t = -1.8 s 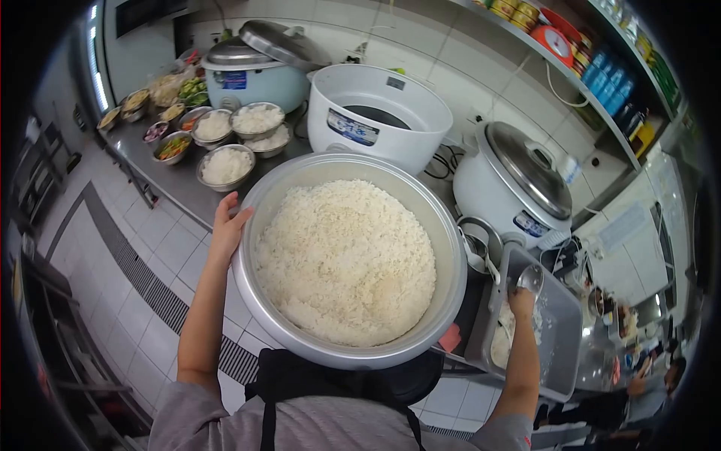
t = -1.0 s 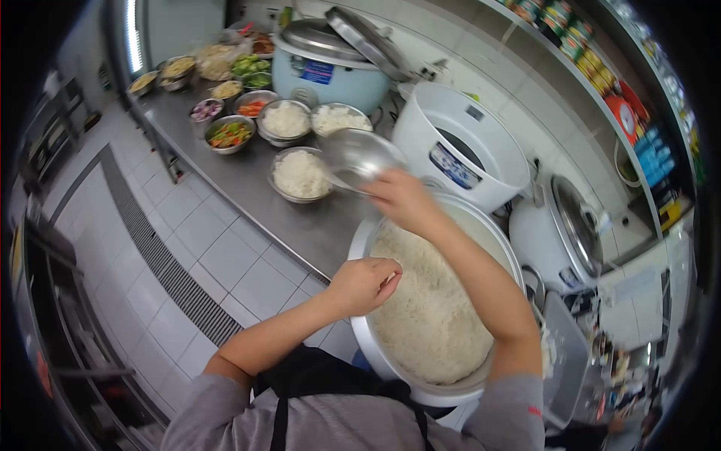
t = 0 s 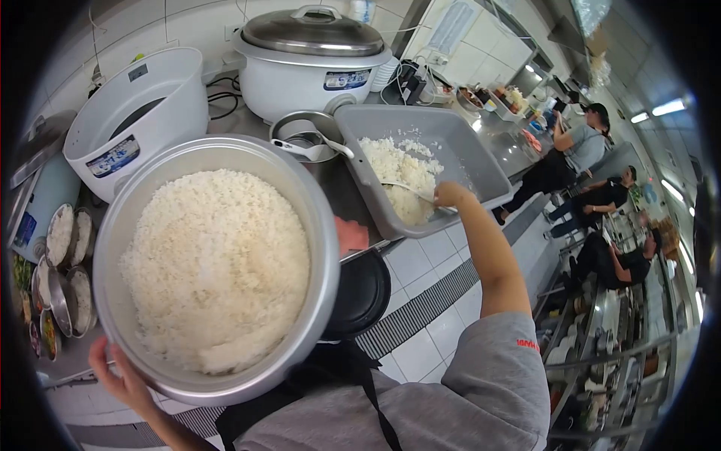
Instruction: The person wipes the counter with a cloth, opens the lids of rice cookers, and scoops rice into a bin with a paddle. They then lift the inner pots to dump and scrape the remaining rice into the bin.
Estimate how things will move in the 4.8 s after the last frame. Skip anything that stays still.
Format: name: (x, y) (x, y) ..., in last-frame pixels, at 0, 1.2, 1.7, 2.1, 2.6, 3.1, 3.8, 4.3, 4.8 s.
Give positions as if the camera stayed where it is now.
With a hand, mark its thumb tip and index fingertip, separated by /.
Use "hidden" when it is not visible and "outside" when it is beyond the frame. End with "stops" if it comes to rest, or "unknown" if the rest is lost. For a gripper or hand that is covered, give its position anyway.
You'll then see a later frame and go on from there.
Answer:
large white rice paddle: (415, 193) (413, 150) (410, 149) (407, 148) (402, 146) (414, 153) (405, 137) (454, 172) (406, 176)
small steel pot holding utensils: (306, 140) (306, 140) (299, 139) (235, 133) stops
gray plastic bin: (422, 167) (422, 167) (422, 167) (422, 167) (422, 167) (430, 164) (401, 176) (402, 174) (397, 169)
left hand: (112, 348)/(107, 340) (412, 253)/(419, 238) (243, 308)/(224, 306) (244, 308)/(224, 305) (249, 313)/(235, 310) (433, 226)/(429, 210) (398, 256)/(389, 245) (387, 223)/(381, 231) (389, 221)/(382, 230)
right hand: (437, 203)/(440, 200) (424, 144)/(420, 141) (311, 165)/(307, 166) (263, 141)/(262, 142) (316, 114)/(310, 107) (436, 163)/(435, 153) (419, 146)/(412, 136) (467, 174)/(463, 175) (428, 192)/(420, 182)

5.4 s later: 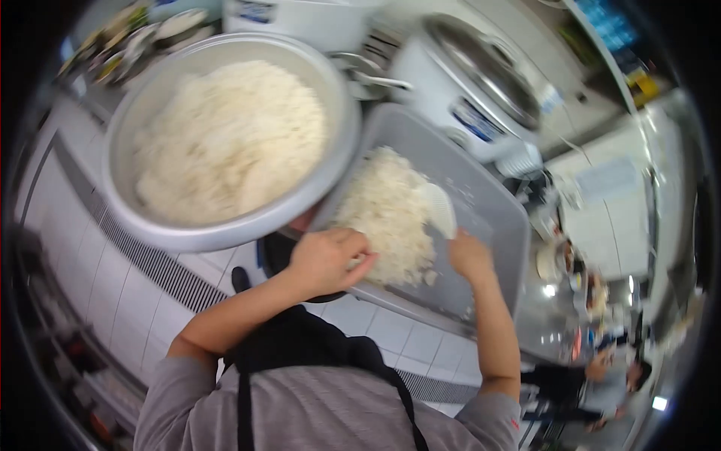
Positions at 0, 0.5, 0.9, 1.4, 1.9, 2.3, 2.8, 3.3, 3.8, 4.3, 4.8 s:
large white rice paddle: (448, 225) (247, 111) (197, 126) (213, 169) (217, 179) (217, 170) (241, 121) (407, 178) (528, 232) (272, 113) (274, 150)
gray plastic bin: (422, 220) (402, 219) stops
left hand: (372, 258)/(361, 253) (129, 259)/(114, 233) (111, 215)/(126, 179) (116, 199)/(137, 168) (116, 198)/(123, 170) (101, 224)/(103, 182) (83, 198)/(96, 166) (99, 150)/(109, 130) (102, 162)/(115, 142) (163, 222)/(168, 206) (174, 216)/(174, 206)
right hand: (449, 241)/(456, 239) (294, 100)/(292, 96) (223, 122)/(223, 120) (224, 183)/(222, 174) (227, 194)/(224, 184) (229, 181)/(223, 169) (258, 139)/(254, 125) (406, 193)/(412, 176) (539, 244)/(538, 238) (313, 118)/(306, 118) (297, 160)/(293, 157)

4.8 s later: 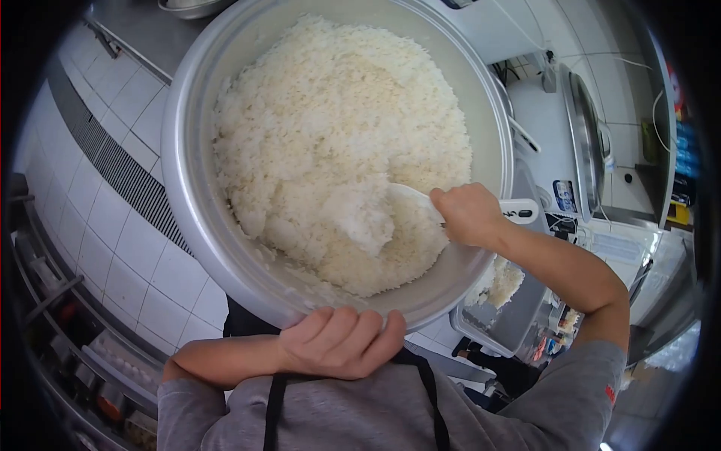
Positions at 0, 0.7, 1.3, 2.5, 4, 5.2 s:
large white rice paddle: (445, 207) (445, 238) (439, 245) (536, 306) (402, 153) (432, 238)
left hand: (380, 326)/(383, 316) (371, 323)/(355, 325) (357, 423)/(327, 362) (133, 187)/(119, 122) (174, 156)/(167, 120) (166, 171)/(160, 125)
right hand: (456, 218)/(450, 210) (465, 255)/(458, 246) (422, 262)/(420, 238) (526, 299)/(530, 272) (419, 167)/(412, 157) (442, 254)/(449, 242)

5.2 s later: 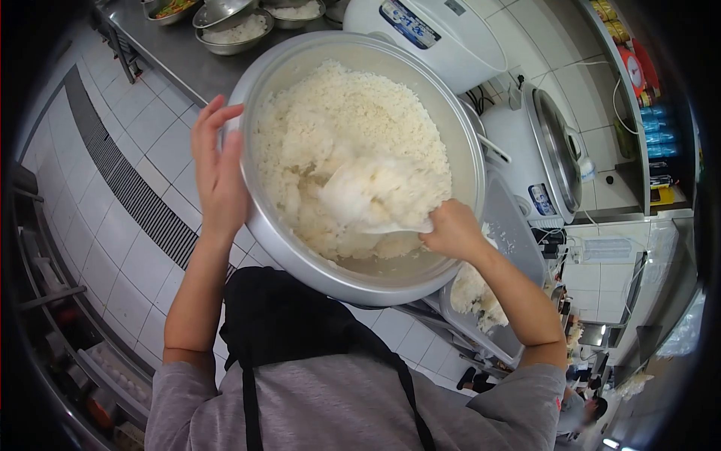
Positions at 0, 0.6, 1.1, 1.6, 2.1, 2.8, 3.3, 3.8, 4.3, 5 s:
large white rice paddle: (417, 224) (543, 295) (560, 236) (373, 177) (383, 226) (523, 248) (525, 316) (557, 311) (539, 280) (522, 311)
gray plastic bin: (496, 265) (496, 265) (496, 265) (496, 265) (496, 265) (496, 265) (496, 265) (482, 273) (472, 271) (471, 268)
left hand: (240, 134)/(238, 109) (260, 82)/(256, 64) (271, 81)/(271, 60) (253, 83)/(260, 60) (254, 81)/(261, 56) (260, 73)/(256, 51) (515, 310)/(526, 307) (503, 222)/(508, 209) (482, 226)/(492, 211) (467, 281)/(463, 281)
right hand: (426, 236)/(431, 228) (536, 297)/(541, 293) (558, 250)/(569, 239) (378, 194)/(367, 159) (388, 242)/(371, 205) (516, 263)/(526, 233) (522, 306)/(526, 291) (569, 325)/(573, 318) (536, 286)/(537, 282) (521, 308)/(521, 313)

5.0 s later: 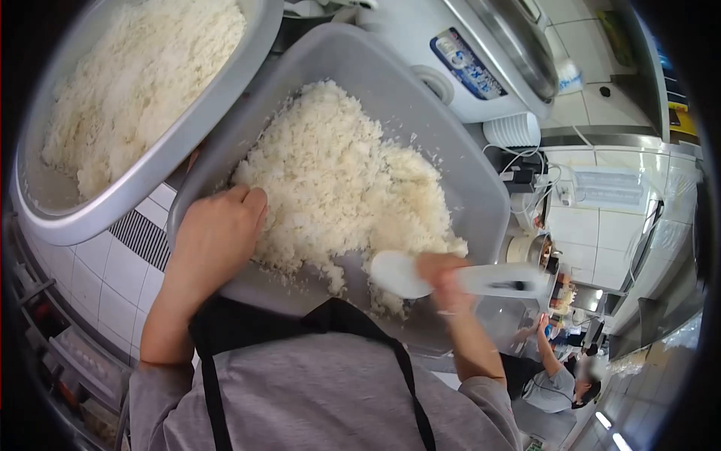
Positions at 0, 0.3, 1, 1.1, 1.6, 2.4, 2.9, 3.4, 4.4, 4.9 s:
large white rice paddle: (439, 277) (420, 244) (488, 273) (423, 269) (477, 222) (485, 257) (523, 294) (524, 278) (547, 275) (518, 174)
gray plastic bin: (344, 194) (344, 191) (347, 193) (347, 194) (351, 192) (360, 197) (360, 203) (363, 207) (369, 213) (357, 194)
right hand: (436, 271)/(439, 281) (429, 224)/(422, 237) (483, 261)/(474, 263) (416, 248)/(415, 250) (470, 214)/(477, 206) (485, 237)/(480, 244) (519, 277)/(510, 285) (525, 260)/(519, 264) (549, 255)/(539, 260) (511, 148)/(504, 147)

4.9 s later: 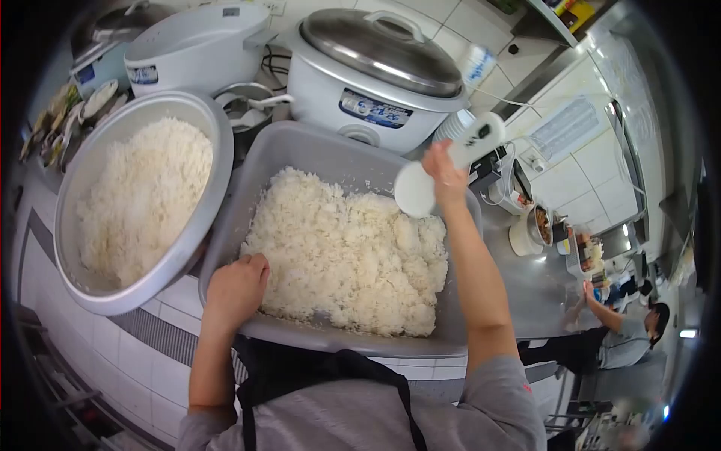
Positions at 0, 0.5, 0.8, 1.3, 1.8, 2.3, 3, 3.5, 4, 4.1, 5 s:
large white rice paddle: (444, 166) (406, 186) (390, 180) (467, 187) (462, 242) (457, 250) (402, 189) (478, 192) (466, 230) (451, 241) (457, 283)
gray plastic bin: (340, 246) (346, 246) (350, 247) (351, 250) (360, 257) (359, 257) (351, 250) (351, 246) (354, 252) (353, 252) (345, 254)
right hand: (425, 150)/(423, 153) (391, 164)/(391, 172) (376, 158)/(376, 165) (457, 169)/(451, 172) (450, 232)/(452, 236) (453, 232)/(455, 222) (405, 156)/(404, 166) (475, 173)/(470, 176) (446, 221)/(448, 224) (437, 226)/(440, 231) (451, 259)/(457, 267)

